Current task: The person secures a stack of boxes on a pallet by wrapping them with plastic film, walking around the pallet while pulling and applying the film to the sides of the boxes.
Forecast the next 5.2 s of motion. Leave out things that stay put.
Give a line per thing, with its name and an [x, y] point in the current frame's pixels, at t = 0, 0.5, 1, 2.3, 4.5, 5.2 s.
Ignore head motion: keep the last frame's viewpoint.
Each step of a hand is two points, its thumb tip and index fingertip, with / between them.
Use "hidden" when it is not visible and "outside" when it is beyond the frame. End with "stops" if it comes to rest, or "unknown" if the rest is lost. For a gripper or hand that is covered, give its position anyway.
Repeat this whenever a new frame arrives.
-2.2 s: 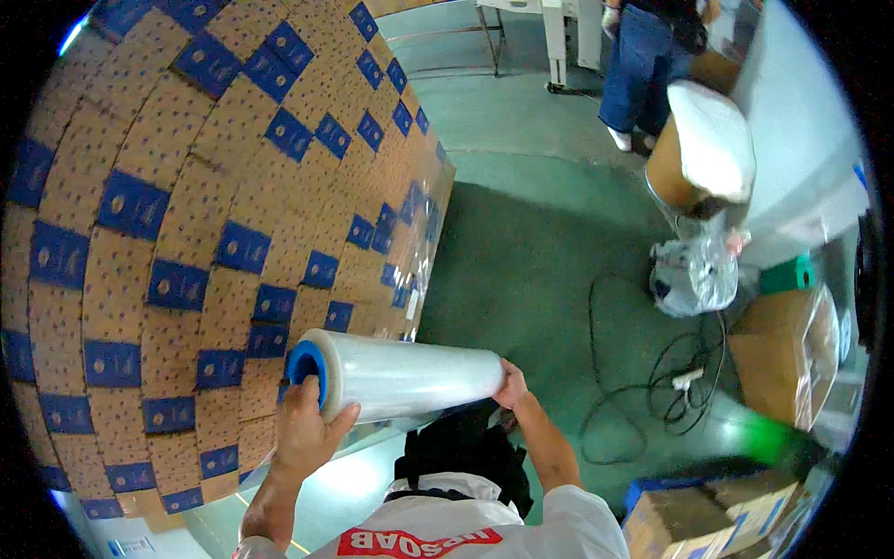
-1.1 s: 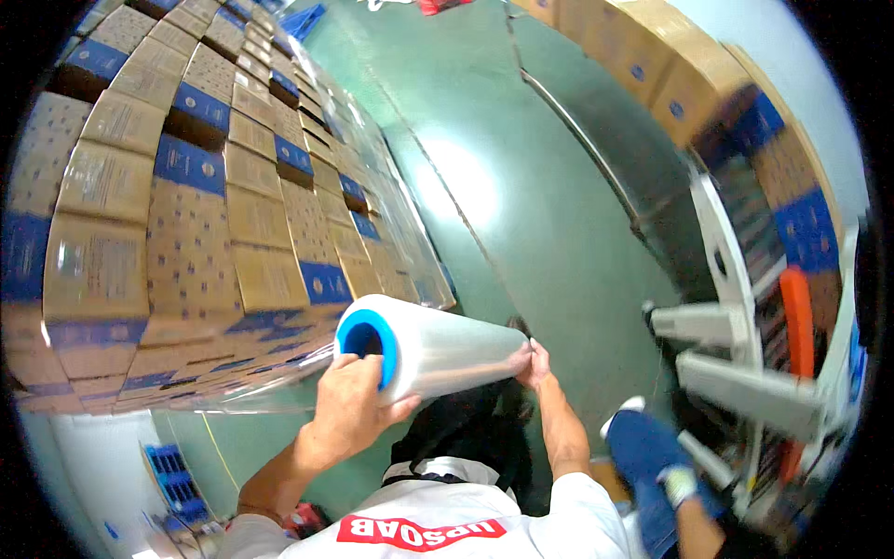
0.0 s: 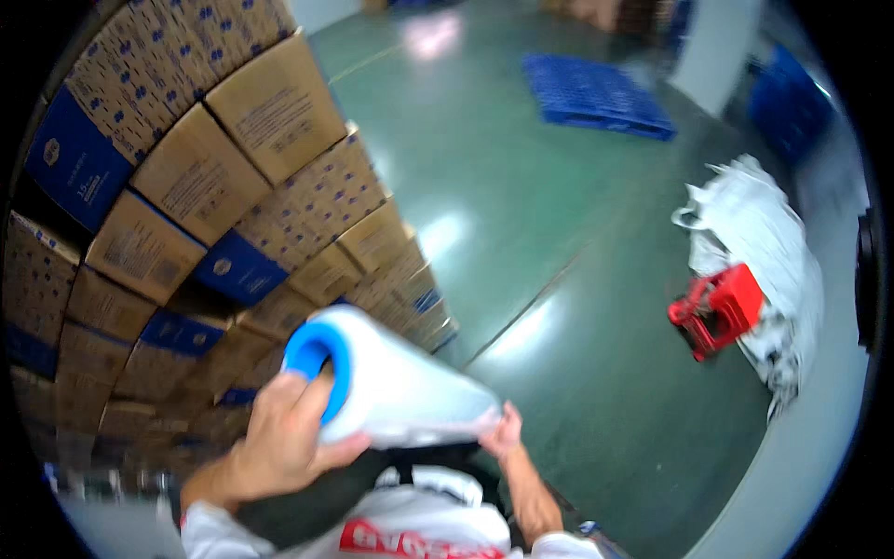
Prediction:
stretch film roll with blue core: [394, 384] [461, 193] [380, 66] [259, 53] [71, 225] [70, 318]
left hand: [364, 437]/[334, 387] [526, 110]/[485, 83] outside/[363, 2] [261, 15]/[250, 23] [47, 207]/[50, 195] [39, 310]/[33, 293]
right hand: [508, 399]/[477, 394] [541, 232]/[515, 240] [446, 111]/[431, 125] [290, 83]/[288, 87] [107, 284]/[106, 278] [122, 367]/[125, 361]

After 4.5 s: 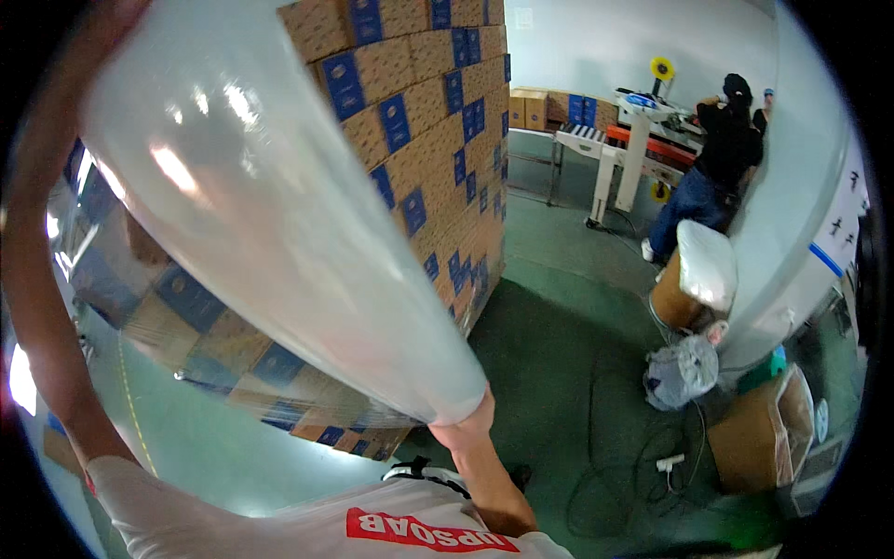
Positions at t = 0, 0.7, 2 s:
stretch film roll with blue core: [272, 203] [499, 124] [480, 56]
left hand: outside/[162, 24] [536, 46]/[493, 19] [485, 12]/[472, 5]
right hand: [483, 376]/[459, 355] [554, 245]/[538, 243] [500, 115]/[492, 113]

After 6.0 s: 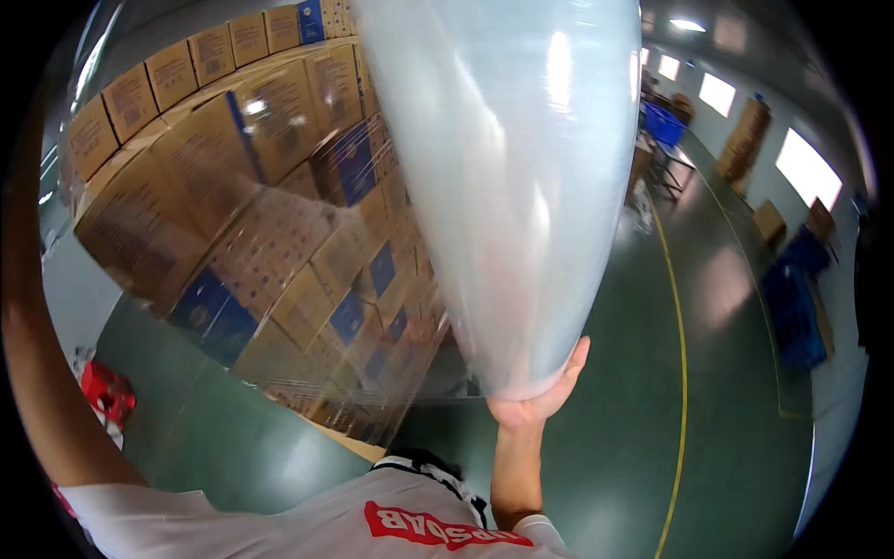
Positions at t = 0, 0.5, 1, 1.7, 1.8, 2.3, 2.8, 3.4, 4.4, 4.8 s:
stretch film roll with blue core: [510, 175] [560, 81] [528, 51] [480, 29] [472, 29] [403, 36] [343, 41] [274, 55] [165, 117] [124, 154]
right hand: [587, 339]/[547, 299] [565, 197]/[554, 182] [546, 107]/[530, 101] [488, 60]/[481, 56] [480, 58]/[472, 53] [410, 59]/[402, 57] [348, 67]/[342, 66] [280, 76]/[273, 77] [166, 141]/[162, 139] [127, 181]/[123, 180]

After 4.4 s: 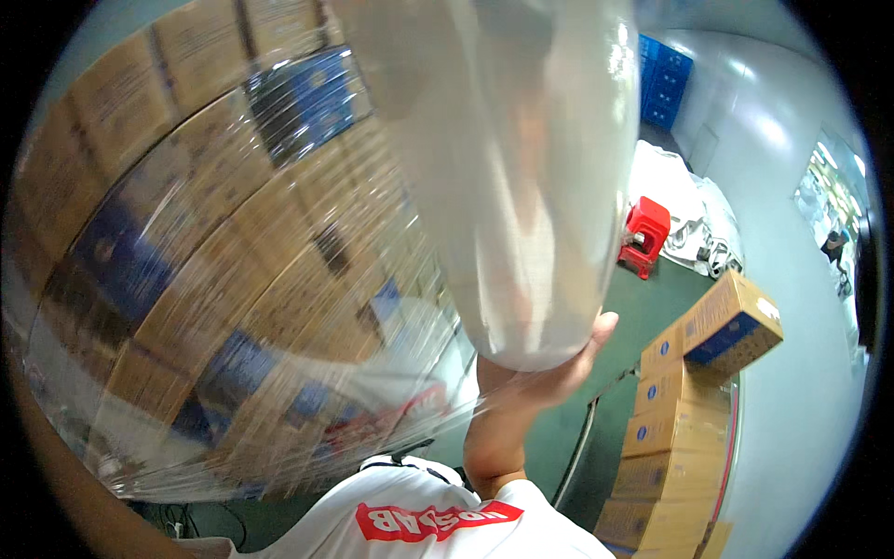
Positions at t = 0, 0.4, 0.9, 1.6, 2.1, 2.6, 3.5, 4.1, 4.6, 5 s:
stretch film roll with blue core: [510, 161] [578, 98] [548, 53] [428, 29] [350, 39] [283, 52] [193, 130] [151, 194] [122, 257] [116, 302]
left hand: outside outside outside outside outside [277, 6]/[260, 7] [171, 103]/[162, 106] [124, 171]/[120, 175] [93, 239]/[94, 241] [84, 279]/[84, 279]
right hand: [609, 321]/[577, 259] [623, 189]/[600, 158] [571, 108]/[553, 95] [446, 64]/[430, 59] [366, 65]/[351, 64] [304, 75]/[290, 79] [212, 149]/[207, 152] [177, 216]/[175, 216] [144, 278]/[145, 277] [141, 323]/[148, 319]

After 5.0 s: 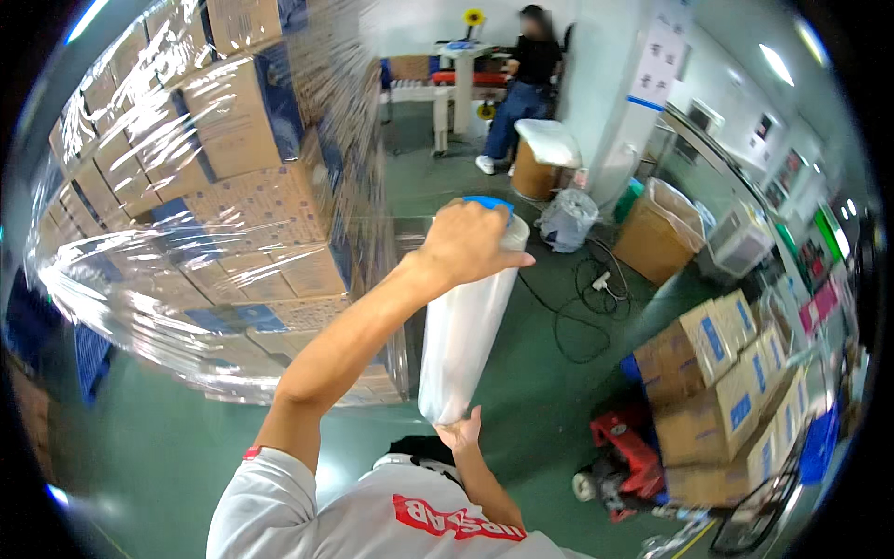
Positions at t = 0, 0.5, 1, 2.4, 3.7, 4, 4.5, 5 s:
stretch film roll with blue core: [468, 319] [500, 257] [473, 190] [455, 139] [433, 160] [418, 153] [426, 108] [430, 134]
left hand: [528, 261]/[502, 222] [555, 203]/[528, 182] [518, 146]/[500, 136] [461, 147]/[445, 136] [370, 145]/[375, 150] [358, 130]/[356, 147] [365, 116]/[355, 140] [387, 238]/[388, 264]
right hand: [480, 403]/[454, 387] [509, 329]/[478, 333] [488, 260]/[472, 267] [481, 140]/[467, 126] [445, 127]/[437, 124] [425, 111]/[423, 114] [422, 88]/[424, 84] [424, 128]/[421, 122]

